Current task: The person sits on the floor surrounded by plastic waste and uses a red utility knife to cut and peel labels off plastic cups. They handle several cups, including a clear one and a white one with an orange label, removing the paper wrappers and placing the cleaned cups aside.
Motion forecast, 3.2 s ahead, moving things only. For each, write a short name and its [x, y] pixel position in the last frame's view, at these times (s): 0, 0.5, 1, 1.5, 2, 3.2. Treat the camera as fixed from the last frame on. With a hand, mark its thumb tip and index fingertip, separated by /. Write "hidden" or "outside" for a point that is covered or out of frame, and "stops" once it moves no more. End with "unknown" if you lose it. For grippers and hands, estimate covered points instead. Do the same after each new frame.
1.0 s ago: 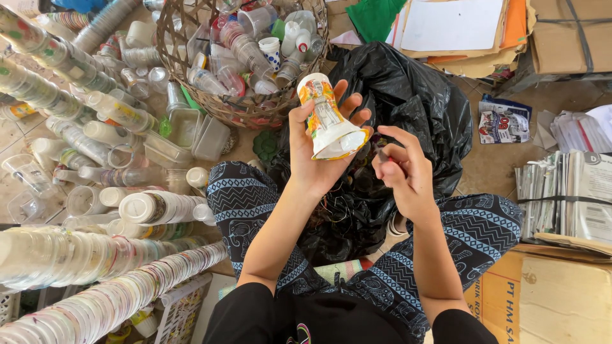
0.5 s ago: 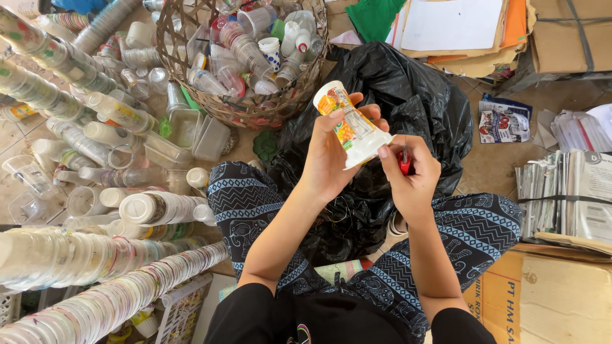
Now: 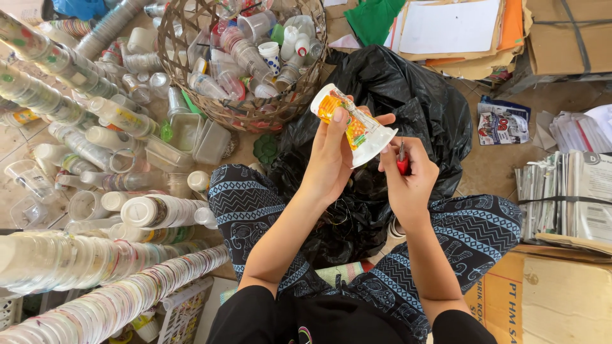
white plastic cup with orange label: [350, 125] [348, 128] [339, 131] [312, 135] [306, 140] [339, 157]
red utility knife: [403, 161] [392, 169] [382, 176] [475, 146] [360, 160] [393, 190]
left hand: [342, 112]/[353, 99] [340, 115]/[357, 98] [331, 110]/[347, 111] [298, 113]/[318, 111] [279, 110]/[304, 114] [318, 137]/[353, 108]
right hand: [387, 145]/[386, 142] [376, 150]/[375, 151] [373, 154]/[375, 154] [474, 120]/[476, 118] [340, 158]/[346, 154] [385, 196]/[388, 160]

